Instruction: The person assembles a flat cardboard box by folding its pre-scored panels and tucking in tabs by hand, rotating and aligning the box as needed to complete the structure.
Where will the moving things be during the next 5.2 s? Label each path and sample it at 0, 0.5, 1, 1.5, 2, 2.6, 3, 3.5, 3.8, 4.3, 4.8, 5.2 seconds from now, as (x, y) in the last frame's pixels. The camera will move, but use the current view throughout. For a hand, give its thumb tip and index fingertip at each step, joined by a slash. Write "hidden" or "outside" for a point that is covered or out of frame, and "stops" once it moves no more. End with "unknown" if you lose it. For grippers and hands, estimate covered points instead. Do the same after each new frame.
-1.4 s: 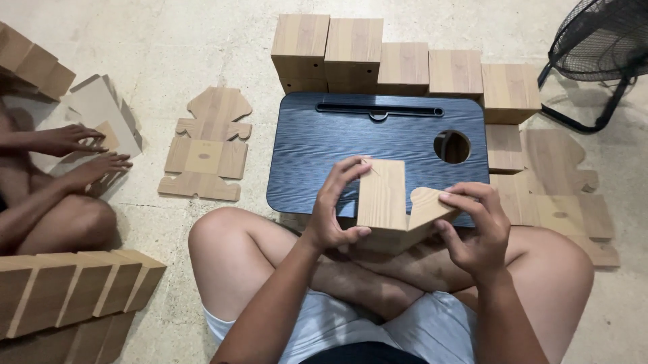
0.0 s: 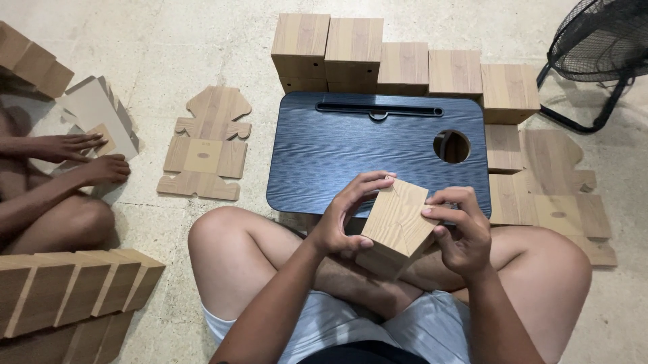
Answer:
wood-patterned cardboard box: (397, 226) (401, 233) (388, 214) (394, 203) (400, 208) (402, 216) (403, 223) (403, 223) (406, 219) (396, 207) stops
left hand: (373, 254)/(392, 181) (376, 258)/(399, 188) (341, 187)/(375, 170) (356, 204)/(372, 168) (402, 256)/(390, 177) (385, 260)/(390, 184) (380, 264)/(391, 194) (387, 270)/(395, 196) (394, 269)/(395, 187) (388, 256)/(379, 172) (395, 257)/(387, 176) (397, 254)/(384, 174)
right hand: (435, 227)/(422, 212) (435, 227)/(432, 194) (409, 286)/(419, 192) (398, 248)/(427, 168) (424, 205)/(421, 172) (442, 214)/(415, 180) (459, 215)/(422, 199) (454, 218)/(422, 195) (443, 214)/(423, 177) (414, 254)/(409, 211) (424, 209)/(413, 210) (414, 217)/(405, 205)

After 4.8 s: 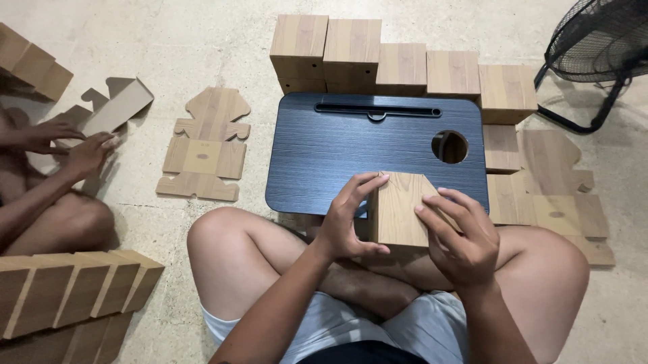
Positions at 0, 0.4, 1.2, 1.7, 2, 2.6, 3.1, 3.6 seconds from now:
left hand: (395, 257)/(387, 176) (396, 254)/(383, 175) (387, 247)/(382, 168) (385, 230)/(373, 161) (381, 221)/(374, 162) (373, 215)/(372, 159) (380, 223)/(374, 161) (380, 225)/(374, 161)
right hand: (423, 210)/(413, 210) (413, 217)/(404, 206) (428, 241)/(423, 171) (415, 229)/(425, 169) (418, 225)/(418, 172) (423, 223)/(424, 172) (414, 227)/(421, 172) (433, 217)/(422, 171)

